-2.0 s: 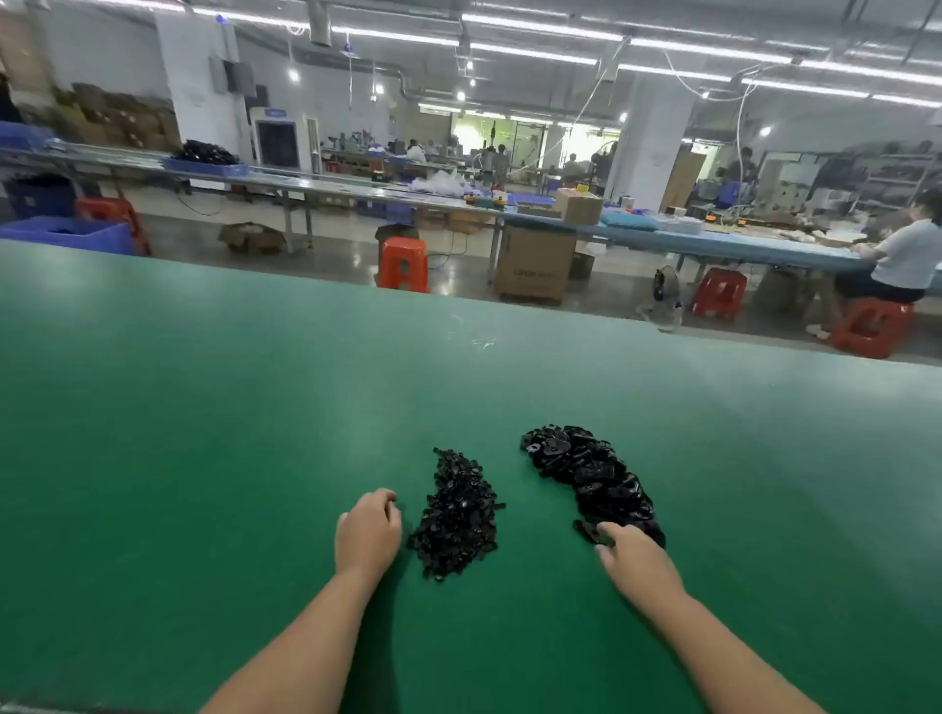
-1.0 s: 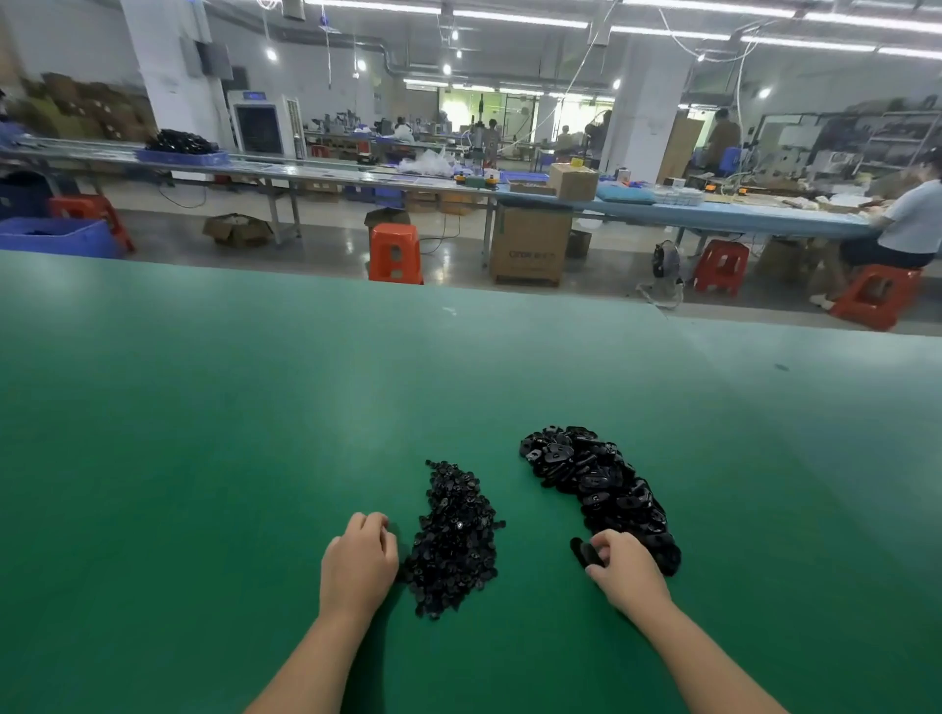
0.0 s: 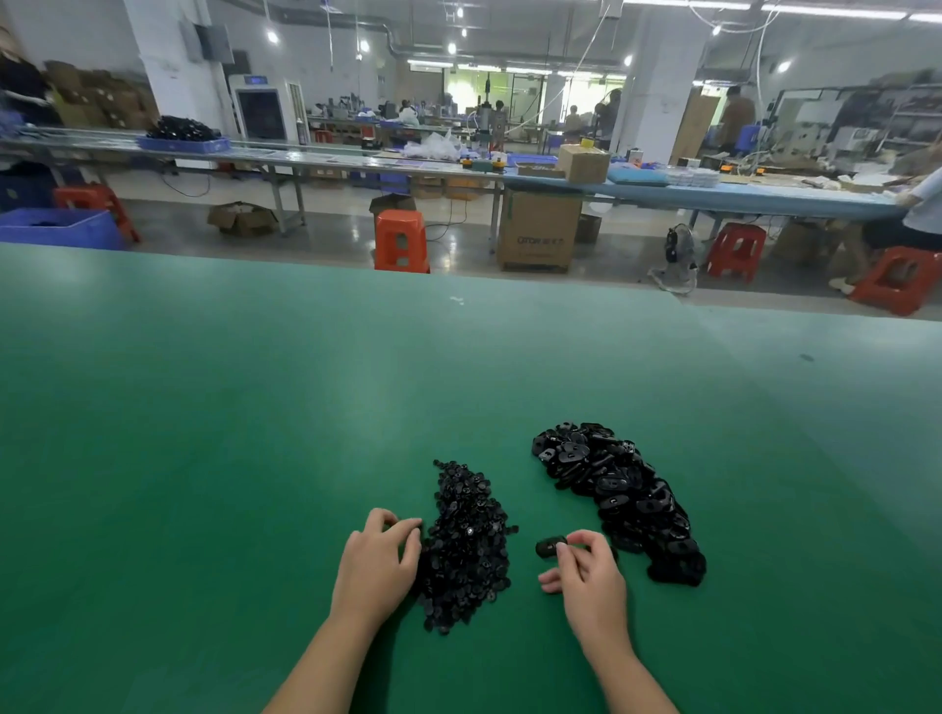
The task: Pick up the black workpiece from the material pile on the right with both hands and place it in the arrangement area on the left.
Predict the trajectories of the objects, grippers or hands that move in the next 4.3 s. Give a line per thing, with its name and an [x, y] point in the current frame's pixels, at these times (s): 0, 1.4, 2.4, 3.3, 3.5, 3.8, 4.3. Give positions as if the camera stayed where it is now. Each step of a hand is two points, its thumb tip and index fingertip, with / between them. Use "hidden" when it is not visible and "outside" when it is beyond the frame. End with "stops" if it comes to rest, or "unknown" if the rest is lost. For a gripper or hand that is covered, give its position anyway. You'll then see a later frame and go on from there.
black oval plastic workpiece: [551, 546] [554, 542] [532, 517] [527, 526] [519, 528] [527, 541] [534, 565]
small black plastic insert: hidden [414, 521] [514, 521] hidden hidden hidden hidden
left hand: [413, 532]/[419, 521] [413, 526]/[416, 521] [508, 521]/[510, 519] [517, 525]/[521, 524] [519, 534]/[513, 512] [526, 554]/[529, 549] [523, 575]/[525, 583]
right hand: [562, 549]/[563, 544] [556, 551]/[552, 550] [542, 531]/[530, 519] [529, 542]/[519, 531] [531, 547]/[520, 537] [535, 551]/[526, 552] [538, 570]/[527, 563]

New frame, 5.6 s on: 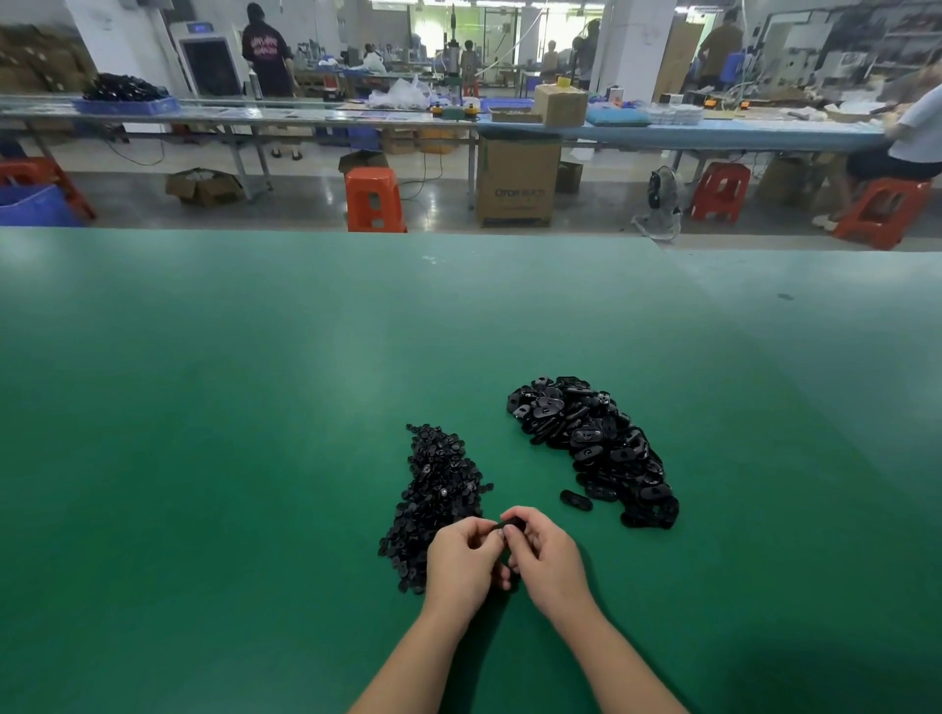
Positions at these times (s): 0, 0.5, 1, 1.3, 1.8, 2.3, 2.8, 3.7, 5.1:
black oval plastic workpiece: [511, 524] [498, 528] [344, 481] [348, 472] stops
black oval plastic workpiece: [575, 501] [575, 501] [575, 501] [575, 501] [575, 501] [562, 504] [536, 499] [528, 500] [520, 500]
small black plastic insert: hidden hidden hidden hidden hidden hidden hidden [395, 496] [508, 496]
left hand: [498, 535]/[509, 539] [500, 528]/[510, 509] [344, 485]/[335, 475] [389, 495]/[395, 484] [388, 503]/[395, 499] [390, 501]/[390, 499] [389, 499]/[393, 499] [386, 502]/[397, 491] [504, 501]/[506, 502]
right hand: [508, 532]/[500, 526] [513, 524]/[501, 520] [507, 526]/[499, 516] [510, 530]/[499, 521] [560, 490]/[570, 464] [563, 501]/[564, 494] [538, 500]/[538, 494] [526, 506]/[526, 499] [532, 506]/[518, 496]

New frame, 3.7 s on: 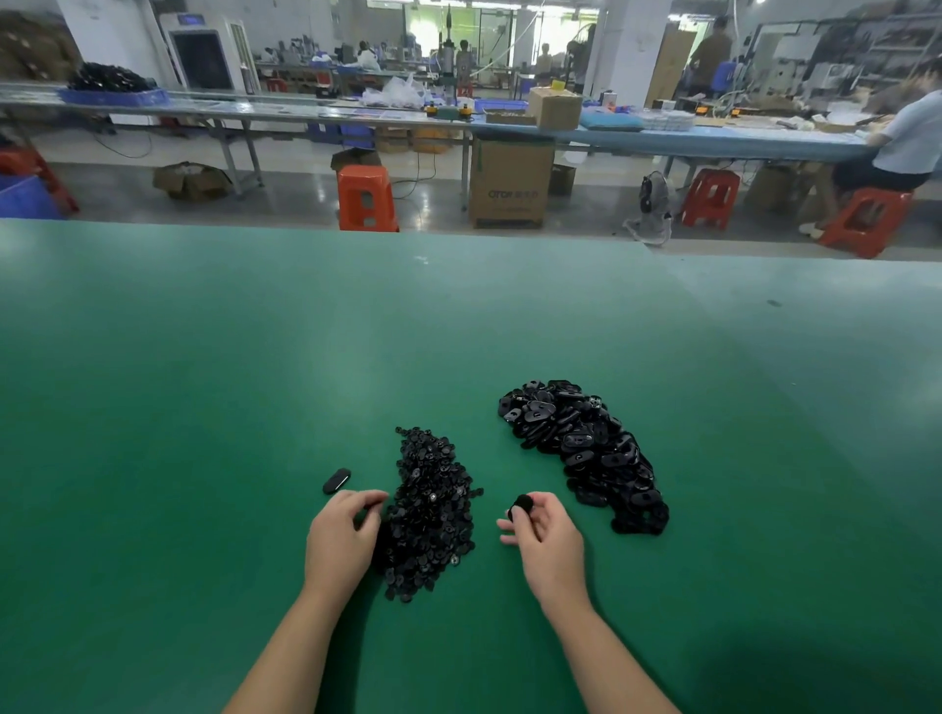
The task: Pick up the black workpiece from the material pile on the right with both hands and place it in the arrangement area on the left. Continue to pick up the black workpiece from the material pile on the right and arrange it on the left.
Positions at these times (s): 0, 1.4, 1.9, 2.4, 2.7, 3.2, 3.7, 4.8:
black oval plastic workpiece: [520, 506] [512, 506] [517, 506] [519, 507] [521, 509] [520, 510] [417, 474] [316, 472]
small black plastic insert: [384, 501] [499, 501] hidden hidden hidden hidden hidden hidden
left hand: [375, 507]/[386, 496] [495, 507]/[496, 507] [507, 506]/[509, 506] [506, 509]/[509, 506] [507, 507]/[509, 510] [501, 508]/[511, 494] [410, 485]/[403, 472] [380, 501]/[390, 488]
right hand: [517, 512]/[517, 505] [523, 512]/[509, 502] [520, 513]/[509, 503] [518, 514]/[509, 509] [517, 518]/[510, 509] [518, 512]/[513, 511] [520, 508]/[511, 504] [512, 518]/[503, 517]

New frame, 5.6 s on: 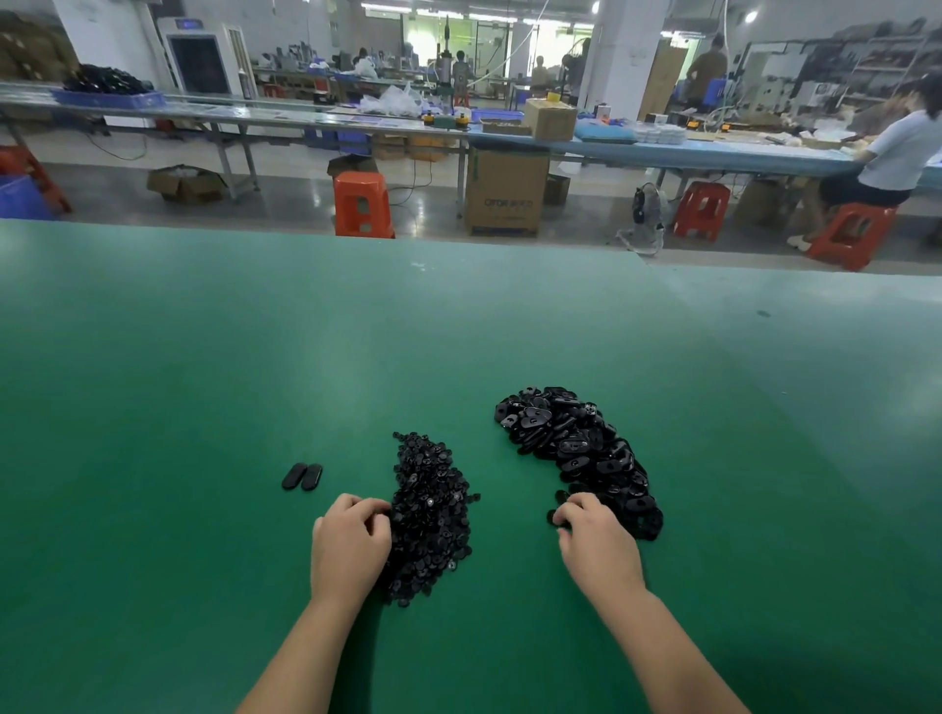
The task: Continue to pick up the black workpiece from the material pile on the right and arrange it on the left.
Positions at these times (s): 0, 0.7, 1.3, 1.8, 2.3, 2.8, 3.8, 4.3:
black oval plastic workpiece: [558, 517] [534, 508] [520, 507] [517, 504] [513, 508] stops
small black plastic insert: hidden hidden hidden [389, 485] [465, 493] [482, 500] [492, 508] hidden
left hand: [373, 516]/[390, 511] [380, 508]/[383, 503] [374, 509]/[380, 510] [395, 490]/[390, 479] [461, 500]/[460, 490] [480, 510]/[478, 504] [483, 512]/[488, 510] [495, 512]/[497, 517]
right hand: [563, 522]/[557, 516] [530, 510]/[521, 505] [520, 517]/[524, 487] [525, 508]/[517, 494] [523, 516]/[506, 508] [515, 516]/[502, 508] [518, 518]/[507, 510] [514, 522]/[503, 516]

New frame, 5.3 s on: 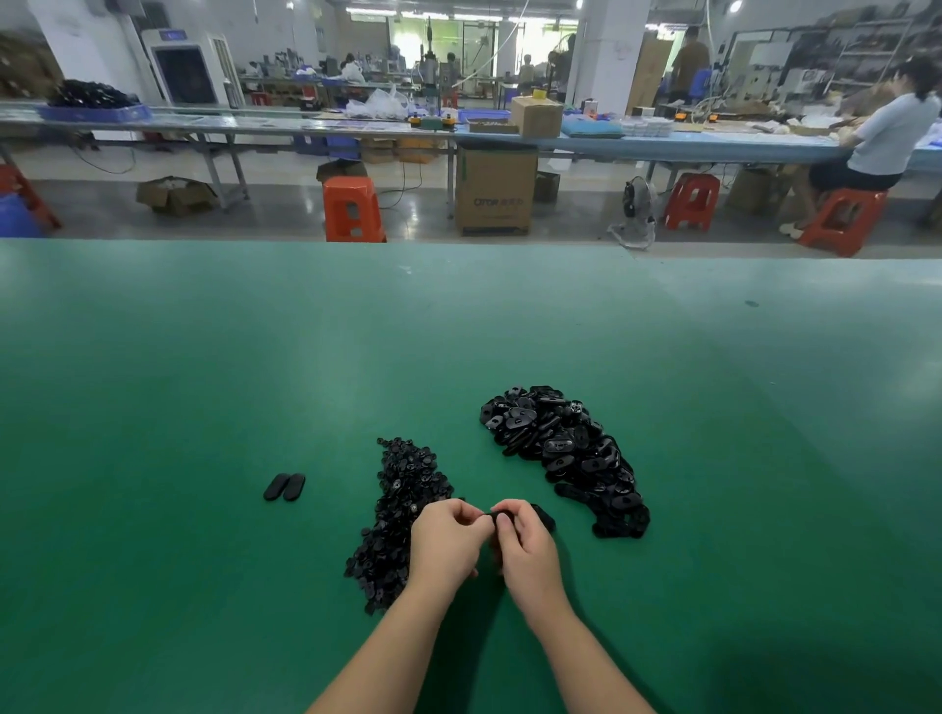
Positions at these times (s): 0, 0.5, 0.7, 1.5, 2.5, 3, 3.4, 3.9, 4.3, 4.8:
black oval plastic workpiece: [275, 487] [275, 487] [275, 487] [275, 487] [232, 487] [227, 492] stops
black oval plastic workpiece: [294, 487] [294, 487] [294, 487] [294, 487] [247, 489] stops
black oval plastic workpiece: [500, 517] [498, 514] [498, 516] [395, 476] [265, 485] stops
black oval plastic workpiece: [546, 518] [546, 518] [546, 518] [546, 518] [546, 518] [546, 518] [546, 518] [546, 518] [533, 508] [516, 491]
left hand: [488, 521]/[486, 531] [498, 519]/[488, 531] [497, 517]/[489, 528] [394, 484]/[387, 477] [290, 505]/[267, 482] [366, 507]/[362, 503] [368, 520]/[368, 512] [361, 519]/[361, 526] [357, 519]/[357, 527] [347, 513]/[349, 521]
right hand: [499, 520]/[490, 518] [503, 515]/[494, 520] [503, 516]/[495, 521] [501, 512]/[493, 504] [497, 515]/[486, 517] [494, 518]/[483, 520] [487, 527]/[480, 526] [530, 514]/[542, 489] [537, 509]/[532, 502] [513, 500]/[506, 496]

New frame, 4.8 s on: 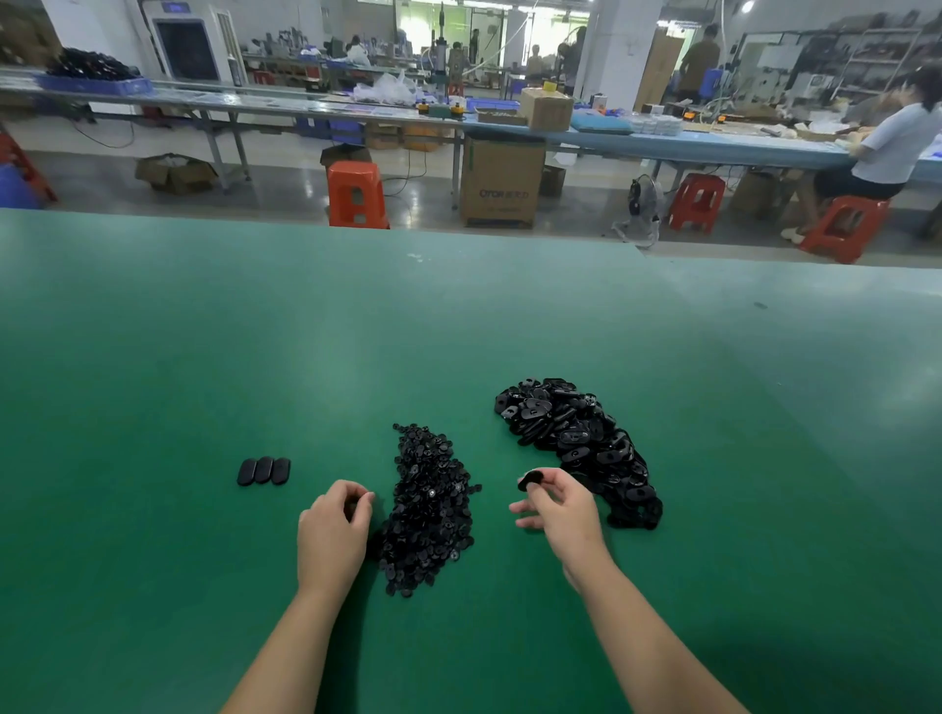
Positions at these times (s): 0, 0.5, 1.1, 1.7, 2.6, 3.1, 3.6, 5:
black oval plastic workpiece: [531, 480] [519, 496] [512, 495] [513, 497] [511, 497] [515, 500] [517, 502] [298, 472]
small black plastic insert: [371, 495] [370, 493] [478, 477] [502, 495] hidden hidden hidden hidden
left hand: [367, 496]/[370, 504] [363, 500]/[374, 494] [473, 487]/[474, 478] [496, 500]/[504, 500] [512, 501]/[508, 491] [509, 505]/[516, 500] [509, 502]/[510, 504] [311, 488]/[297, 476]
right hand: [531, 489]/[525, 484] [514, 510]/[518, 477] [519, 508]/[510, 482] [515, 511]/[510, 499] [518, 506]/[514, 503] [521, 506]/[512, 511] [519, 508]/[510, 511] [528, 501]/[515, 506]

